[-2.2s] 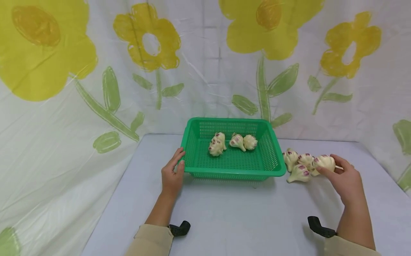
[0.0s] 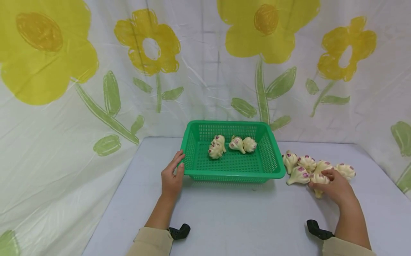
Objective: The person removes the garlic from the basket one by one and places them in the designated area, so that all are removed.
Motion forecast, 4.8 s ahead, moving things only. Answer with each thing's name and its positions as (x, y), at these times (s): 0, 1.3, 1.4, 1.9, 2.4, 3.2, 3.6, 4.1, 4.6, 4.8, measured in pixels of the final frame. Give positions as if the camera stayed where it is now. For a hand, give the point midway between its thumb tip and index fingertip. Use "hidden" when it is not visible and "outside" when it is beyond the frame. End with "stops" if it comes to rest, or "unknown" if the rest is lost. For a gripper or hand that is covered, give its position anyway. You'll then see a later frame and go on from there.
right hand: (314, 178) (313, 177) (313, 178) (319, 171) (307, 157) (266, 160) (249, 157) (221, 155) (211, 154) (208, 155)

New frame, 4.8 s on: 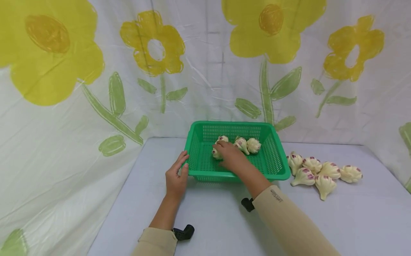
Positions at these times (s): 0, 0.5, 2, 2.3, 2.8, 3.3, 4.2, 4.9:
white garlic bulb with purple tips: (218, 153) (220, 156) (217, 165) (216, 165) (217, 166) (216, 166) (214, 154) (216, 146)
right hand: (212, 156) (212, 158) (212, 163) (212, 164) (213, 166) (212, 167) (207, 155) (211, 146)

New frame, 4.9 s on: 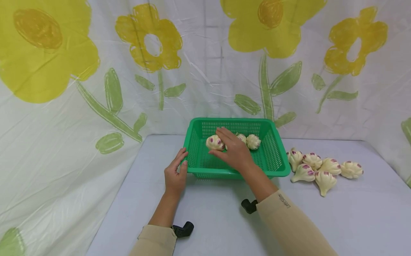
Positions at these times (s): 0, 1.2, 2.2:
white garlic bulb with purple tips: (215, 143) (279, 153) (356, 167)
right hand: (210, 143) (274, 151) (353, 162)

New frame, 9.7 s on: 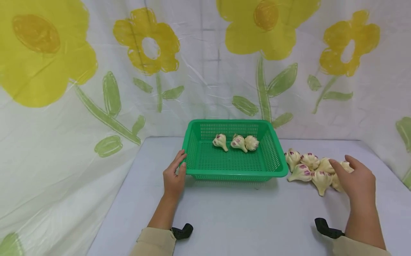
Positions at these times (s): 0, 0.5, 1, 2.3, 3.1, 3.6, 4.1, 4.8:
white garlic bulb with purple tips: (252, 143) (252, 143) (252, 143) (249, 148) (249, 149) (248, 150) stops
right hand: (337, 157) (286, 135) (248, 137) (245, 143) (245, 146) (244, 149) (243, 150) (241, 152)

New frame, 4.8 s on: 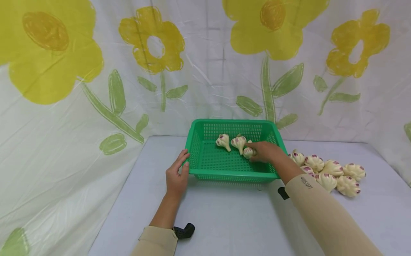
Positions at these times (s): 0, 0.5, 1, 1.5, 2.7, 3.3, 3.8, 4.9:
white garlic bulb with purple tips: (249, 153) (249, 153) (249, 152) (250, 153) (249, 137) (263, 123) (290, 119) (390, 178)
right hand: (244, 152) (244, 154) (243, 153) (244, 154) (245, 136) (260, 120) (287, 116) (386, 173)

